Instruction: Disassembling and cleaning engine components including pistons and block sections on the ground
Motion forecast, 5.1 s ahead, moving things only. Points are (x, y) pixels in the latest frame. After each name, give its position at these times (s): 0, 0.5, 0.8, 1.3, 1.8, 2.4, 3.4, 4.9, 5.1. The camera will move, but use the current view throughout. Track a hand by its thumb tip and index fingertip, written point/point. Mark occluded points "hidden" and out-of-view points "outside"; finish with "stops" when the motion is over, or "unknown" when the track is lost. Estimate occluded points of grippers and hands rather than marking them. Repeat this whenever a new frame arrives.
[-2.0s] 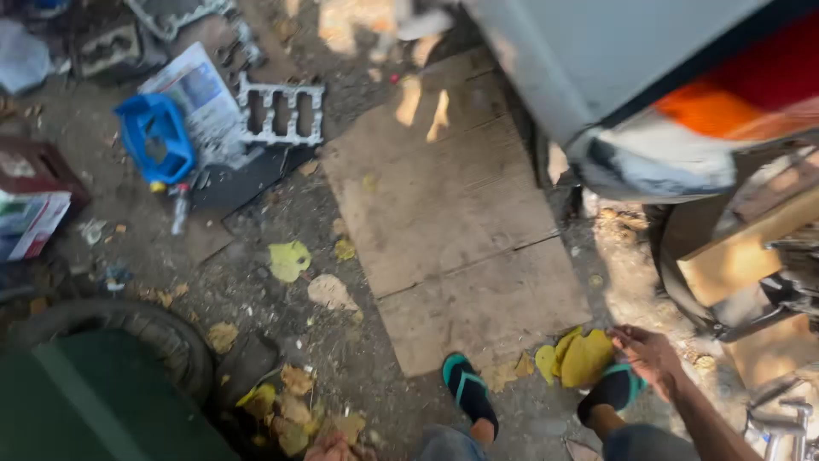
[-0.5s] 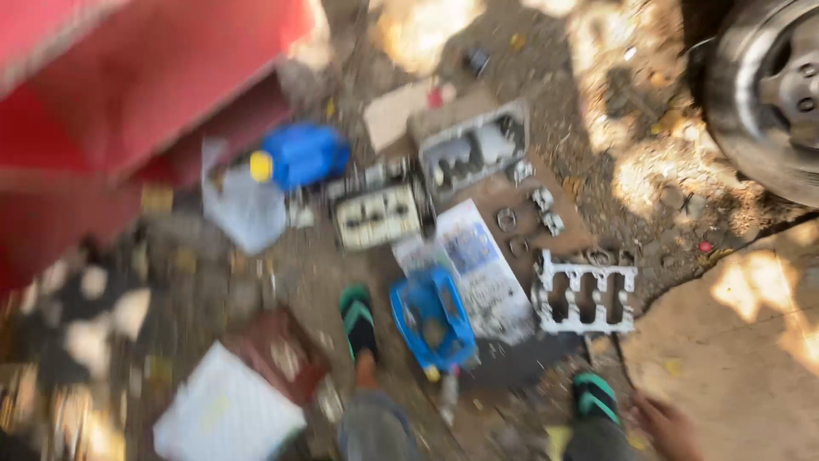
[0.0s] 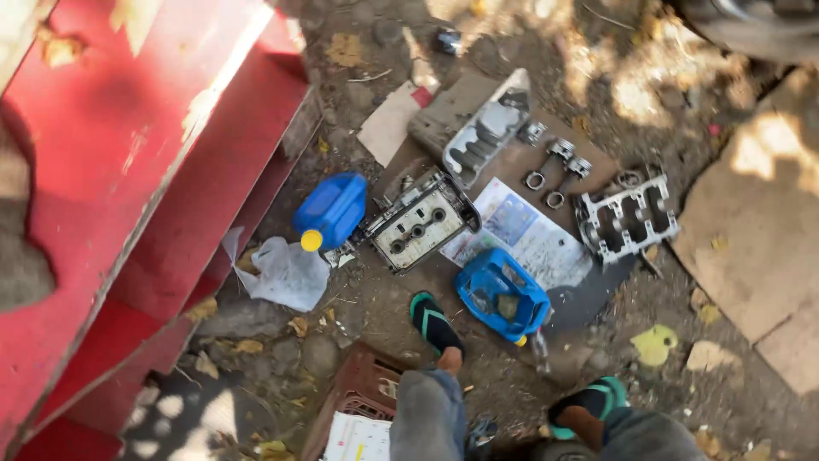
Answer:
cut-open blue plastic jug: (503, 296) (503, 296) (503, 296) (561, 295) (571, 311) (597, 328) (581, 293) stops
aluminium engine bedplate frame: (627, 218) (627, 218) (627, 218) (627, 218) (627, 218) (627, 218) (603, 233) (594, 238) (589, 232)
right hand: (712, 437)/(709, 434) (591, 399)/(591, 400) (570, 344)/(571, 350) (520, 297)/(537, 279) (567, 313)/(564, 294) (614, 341)/(618, 320) (585, 246)/(601, 229) (587, 259)/(598, 255) (579, 252)/(593, 251)

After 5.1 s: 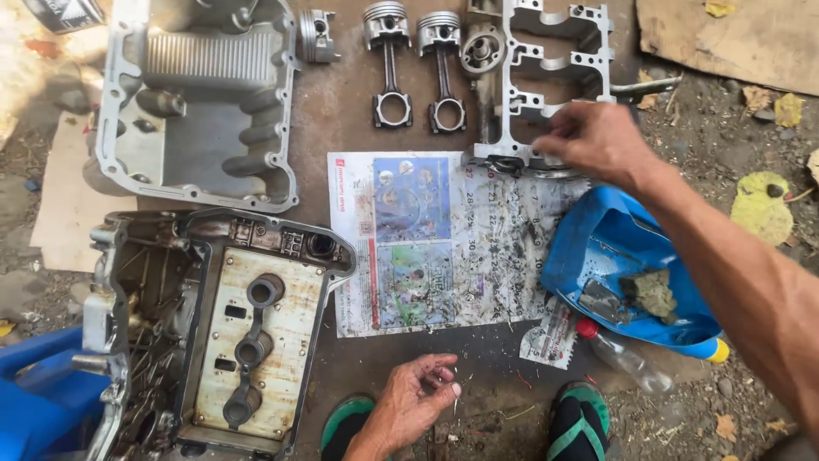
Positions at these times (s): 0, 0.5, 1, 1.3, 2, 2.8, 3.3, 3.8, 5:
aluminium engine bedplate frame: (548, 79) (556, 78) (728, 282) (584, 407) (521, 413) (505, 393) (507, 390) (517, 384) (546, 403)
left hand: (451, 395)/(455, 365) (451, 392)/(454, 361) (390, 290)/(394, 221) (383, 319)/(407, 304) (348, 356)/(389, 359) (362, 355)/(383, 356) (365, 357)/(385, 355) (366, 354)/(379, 340) (363, 360)/(360, 318)
right hand: (531, 157)/(552, 132) (533, 162)/(538, 142) (816, 314)/(747, 197) (683, 370)/(620, 294) (637, 328)/(555, 322) (591, 289)/(540, 324) (594, 290)/(545, 325) (622, 318)/(549, 327) (669, 418)/(589, 327)

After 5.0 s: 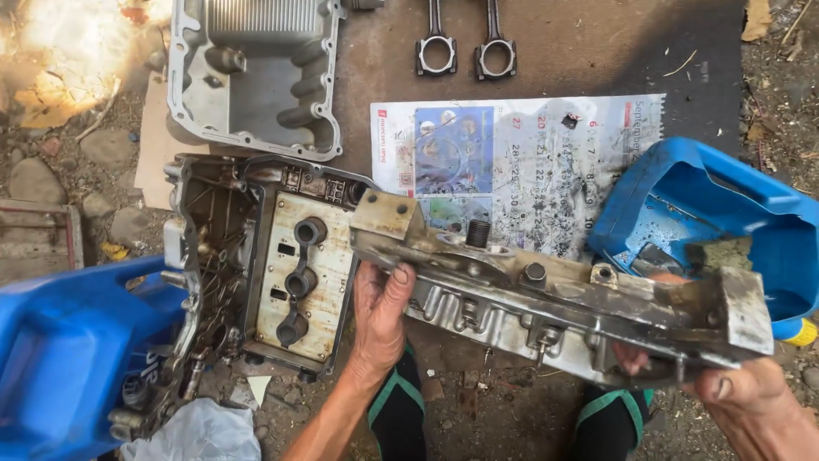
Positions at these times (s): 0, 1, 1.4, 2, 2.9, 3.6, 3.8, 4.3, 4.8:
aluminium engine bedplate frame: (557, 301) (555, 249) (537, 255) (512, 265) (566, 229) (651, 51) (658, 42) (632, 66) (645, 74)
left hand: (405, 279)/(407, 244) (444, 269)/(456, 285) (467, 279)/(480, 289) (474, 292)/(461, 281) (512, 279)/(465, 225) (429, 331)/(429, 308) (420, 329)/(421, 309) (431, 331)/(432, 311) (447, 341)/(448, 304)
right hand: (730, 363)/(650, 267) (527, 393)/(518, 353) (526, 382)/(525, 353) (583, 313)/(611, 276) (633, 300)/(633, 278) (712, 92)/(717, 103) (702, 87)/(707, 84) (642, 74)/(666, 51) (786, 217)/(800, 197)

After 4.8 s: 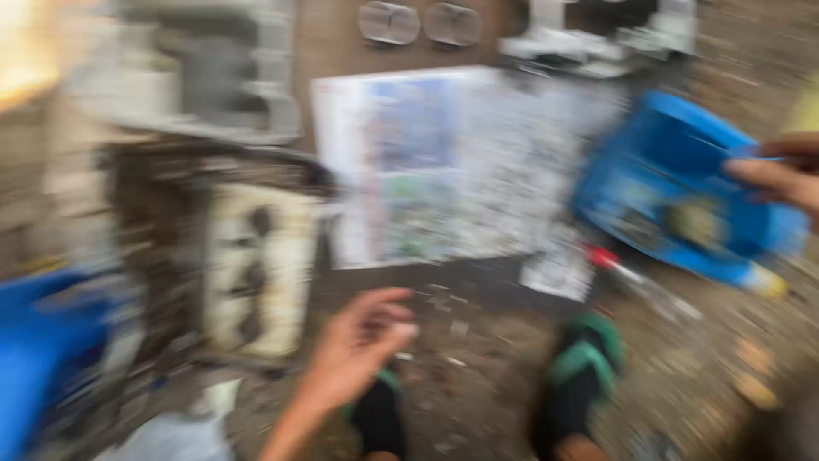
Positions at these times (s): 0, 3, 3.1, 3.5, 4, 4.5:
cut-open blue plastic jug: (685, 192) (649, 188) (646, 184) (646, 181) (619, 200) (606, 206)
ribbed metal timing cover: (147, 275) (78, 190) (142, 171) (390, 110) (381, 106) (372, 81)
left hand: (407, 337)/(405, 295) (124, 304)/outside (224, 247)/(208, 251) (400, 141)/(394, 138) (400, 128)/(394, 121) (376, 112)/(369, 103)
right hand: (740, 174)/(753, 152) (687, 255)/(675, 258) (689, 249)/(673, 255) (686, 252)/(671, 256) (658, 267)/(656, 269) (632, 271)/(631, 277)

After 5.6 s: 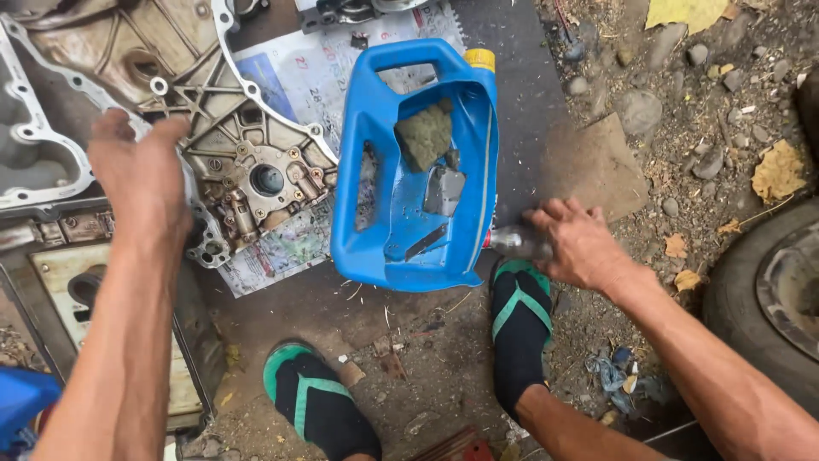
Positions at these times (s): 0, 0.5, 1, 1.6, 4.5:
cut-open blue plastic jug: (417, 166) (423, 168) (458, 173) (432, 146) (427, 132)
ribbed metal timing cover: (192, 115) (175, 91) stops
clear bottle with red cap: (522, 241) (590, 166) (583, 169) (583, 169) (541, 184)
dark grey sandpaper piece: (444, 191) (444, 191) (444, 191) (461, 161) (525, 204)
left hand: (184, 129)/(126, 120) (394, 250)/(341, 184) (413, 246)/(357, 207) (424, 266)/(374, 226) (343, 322)/(338, 282)
right hand: (539, 255)/(531, 210) (571, 189)/(601, 170) (554, 160)/(560, 149) (479, 158)/(466, 139) (551, 215)/(545, 158)

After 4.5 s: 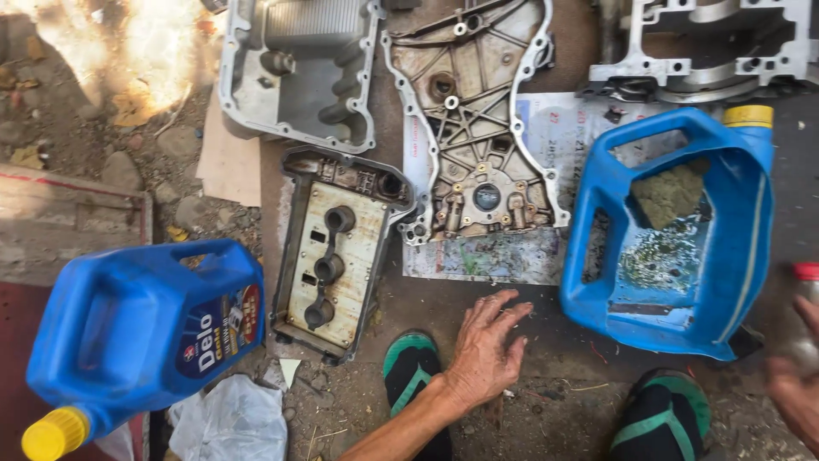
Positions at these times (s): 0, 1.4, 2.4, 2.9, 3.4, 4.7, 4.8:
clear bottle with red cap: (800, 320) outside stops
dirty olive-green sponge rag: (668, 195) (668, 195) (670, 232) (671, 251) (665, 254) (633, 261) (634, 261)
left hand: (515, 343)/(528, 309) (532, 363)/(544, 337) (695, 204)/(685, 204) (672, 234)/(686, 247) (686, 240)/(708, 258) (571, 91)/(558, 41) (548, 97)/(551, 42)
right hand: (781, 364)/(799, 300) (761, 312)/(767, 309) (693, 229)/(674, 261) (694, 223)/(671, 260) (671, 230)/(657, 265) (640, 300)/(659, 266) (636, 302)/(654, 266)

